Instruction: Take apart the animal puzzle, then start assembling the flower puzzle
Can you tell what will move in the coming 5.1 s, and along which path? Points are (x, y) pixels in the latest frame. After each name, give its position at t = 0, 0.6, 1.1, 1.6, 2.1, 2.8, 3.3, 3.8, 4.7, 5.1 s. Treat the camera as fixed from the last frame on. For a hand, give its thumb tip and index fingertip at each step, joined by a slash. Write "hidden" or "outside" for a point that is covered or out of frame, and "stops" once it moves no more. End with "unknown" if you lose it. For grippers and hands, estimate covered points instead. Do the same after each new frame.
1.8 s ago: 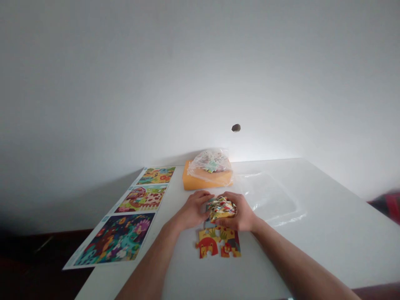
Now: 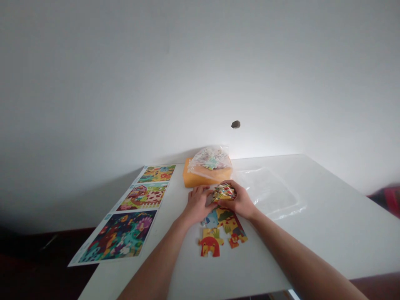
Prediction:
stack of yellow animal puzzle pieces: (224, 193) (223, 192) (222, 192) (221, 192) (228, 184) (223, 190) (219, 195) (224, 188) (229, 184) (228, 187)
orange lion puzzle piece: (237, 238) (237, 238) (237, 238) (237, 238) (237, 238) (237, 238) (237, 238) (228, 212) (221, 205) (219, 203)
blue elephant puzzle piece: (211, 220) (211, 220) (211, 220) (211, 220) (211, 207) (204, 208) stops
left hand: (215, 204)/(215, 192) (214, 203)/(212, 194) (216, 208)/(214, 194) (211, 198)/(207, 193) (219, 215)/(217, 196) (211, 192)/(208, 189) (207, 186)/(210, 186) (224, 222)/(215, 205) (219, 213)/(216, 201) (216, 207)/(213, 197)
right hand: (220, 204)/(222, 185) (218, 201)/(220, 187) (218, 199)/(222, 187) (219, 201)/(220, 186) (223, 194)/(228, 181) (220, 200)/(225, 178) (215, 207)/(220, 184) (219, 197)/(224, 181) (222, 191)/(229, 177) (221, 194)/(228, 179)

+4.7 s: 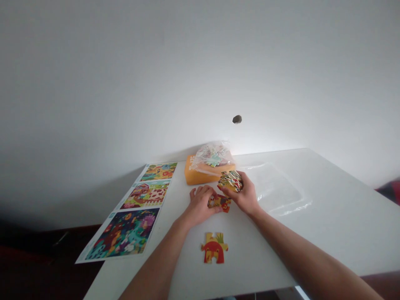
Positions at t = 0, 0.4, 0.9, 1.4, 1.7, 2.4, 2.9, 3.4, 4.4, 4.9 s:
stack of yellow animal puzzle pieces: (231, 181) (230, 184) (219, 196) (224, 189) (224, 189) (219, 195) (221, 192) (226, 186) (228, 182) (219, 198)
yellow puzzle piece with red arch: (214, 248) (214, 248) (214, 248) (214, 248) (214, 248) (214, 248) (214, 248) (215, 247) (199, 190) hidden
blue elephant puzzle piece: (206, 206) (206, 206) (206, 206) (204, 200) (204, 197) (208, 187) hidden hidden hidden hidden
left hand: (221, 210)/(218, 198) (218, 204)/(215, 194) (210, 188)/(211, 188) (203, 202)/(207, 193) (209, 203)/(206, 191) (206, 185)/(206, 180) (211, 193)/(214, 180) (214, 260)/(223, 218) (202, 187)/(198, 185) (212, 187)/(216, 190)
right hand: (223, 188)/(231, 174) (223, 191)/(230, 176) (215, 208)/(219, 186) (218, 199)/(222, 180) (218, 199)/(222, 180) (215, 210)/(216, 186) (216, 205)/(218, 183) (221, 194)/(226, 177) (221, 194)/(225, 177) (215, 214)/(215, 184)

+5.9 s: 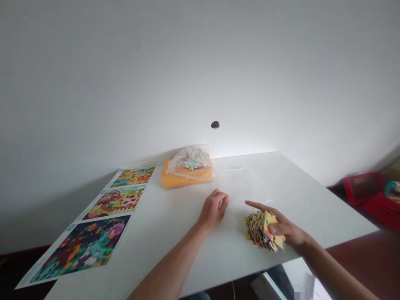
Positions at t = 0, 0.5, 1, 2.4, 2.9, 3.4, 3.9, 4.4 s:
stack of yellow animal puzzle pieces: (264, 230) (246, 215) (245, 204) (216, 195) (219, 194) (219, 193) (219, 199) (223, 204)
clear plastic bag for yellow puzzle pieces: (244, 187) (243, 187) (241, 187) (225, 196) (227, 196) (224, 191) (223, 194) (223, 197)
left hand: (227, 198)/(229, 203) (223, 195)/(224, 201) (227, 201)/(231, 200) (238, 220)/(243, 224) (231, 223)/(230, 192) (221, 200)/(224, 188) (207, 182)/(215, 187) (213, 186)/(214, 186)
right hand: (271, 230)/(249, 203) (251, 208)/(240, 193) (250, 198)/(245, 188) (228, 186)/(228, 178) (232, 190)/(231, 182) (240, 193)/(242, 177) (248, 185)/(234, 180) (241, 180)/(237, 186)

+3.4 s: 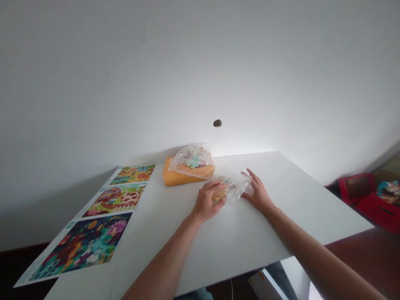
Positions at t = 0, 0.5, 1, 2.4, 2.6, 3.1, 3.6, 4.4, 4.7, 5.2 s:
stack of yellow animal puzzle pieces: (222, 191) (222, 197) (226, 202) (228, 196) (224, 194) (196, 146) (210, 161) hidden hidden hidden
clear plastic bag for yellow puzzle pieces: (227, 189) (226, 192) (226, 195) (228, 190) (223, 185) (196, 139) (209, 154) (242, 151) (256, 150) (267, 150)
clear bag of pink and green puzzle pieces: (193, 159) (193, 159) (193, 159) (193, 159) (193, 159) (193, 159) hidden hidden hidden (253, 149)
orange puzzle box: (189, 172) (189, 172) (189, 172) (189, 172) (189, 172) (189, 172) (207, 173) (237, 170) (243, 167) (239, 167)
left hand: (224, 198)/(227, 186) (210, 180)/(217, 185) (217, 184)/(217, 184) (220, 188)/(218, 184) (215, 185)/(212, 185) (162, 174)/(152, 172) (185, 172)/(185, 168) (230, 189)/(231, 170) (231, 188)/(231, 171) (219, 183)/(227, 171)
right hand: (242, 192)/(244, 176) (251, 183)/(237, 178) (244, 178)/(239, 184) (239, 185)/(236, 188) (235, 192)/(230, 184) (204, 138)/(208, 143) (215, 155)/(219, 151) (232, 162)/(247, 149) (249, 155)/(261, 146) (267, 158)/(275, 154)

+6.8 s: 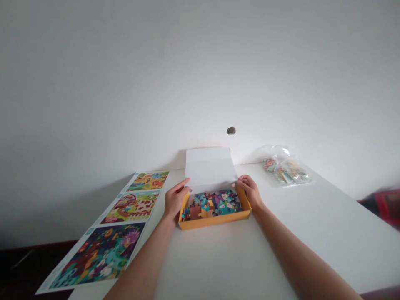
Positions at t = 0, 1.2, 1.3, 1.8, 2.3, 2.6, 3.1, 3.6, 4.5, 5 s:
orange puzzle box: (214, 203) (213, 191) (213, 192) (213, 192) (214, 193) (215, 193) (214, 193) (214, 194) (212, 193) (208, 192)
handful of purple and teal flower puzzle pieces: hidden hidden hidden hidden hidden hidden hidden (221, 196) (225, 189) (230, 186)
left hand: (191, 186)/(188, 178) (194, 198)/(185, 178) (194, 197)/(185, 179) (195, 198)/(186, 179) (197, 201)/(187, 181) (197, 202)/(187, 182) (197, 200)/(188, 181) (195, 197)/(187, 181) (193, 195)/(187, 181) (190, 194)/(183, 180)
right hand: (238, 181)/(239, 181) (221, 201)/(227, 173) (220, 202)/(227, 173) (220, 201)/(227, 173) (221, 201)/(226, 182) (220, 204)/(224, 184) (219, 207)/(224, 190) (219, 207)/(223, 194) (221, 196)/(231, 192) (225, 190)/(236, 189)

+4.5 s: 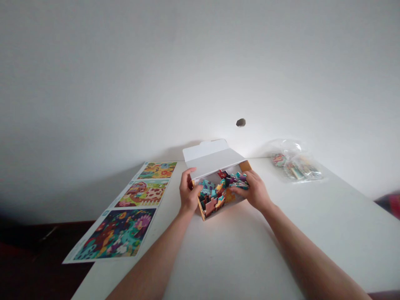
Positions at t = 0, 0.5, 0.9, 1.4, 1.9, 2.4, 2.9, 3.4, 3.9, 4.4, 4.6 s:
orange puzzle box: (221, 184) (217, 182) (211, 180) (200, 172) (204, 174) (209, 176) (222, 182) (223, 181) stops
handful of purple and teal flower puzzle pieces: (236, 179) (242, 177) (256, 171) (241, 187) (237, 191) (234, 224) stops
handful of light blue and dark flower puzzle pieces: (211, 197) (208, 195) (203, 193) (191, 187) (196, 188) (200, 190) (211, 198) (212, 197) (216, 201) (219, 197) (222, 192)
left hand: (202, 185)/(196, 171) (199, 184)/(193, 169) (193, 182)/(185, 167) (176, 180)/(169, 169) (179, 180)/(171, 168) (185, 182)/(176, 169) (202, 189)/(192, 173) (207, 193)/(196, 175) (210, 196)/(199, 177) (208, 193)/(198, 176) (207, 192)/(198, 175)
right hand: (230, 187)/(240, 184) (234, 181)/(245, 182) (248, 171)/(258, 174) (235, 186)/(244, 186) (232, 188)/(232, 181) (250, 181)/(242, 179) (219, 221)/(216, 183) (213, 210)/(211, 183) (209, 216)/(212, 194) (213, 208)/(219, 195) (217, 202)/(225, 191)

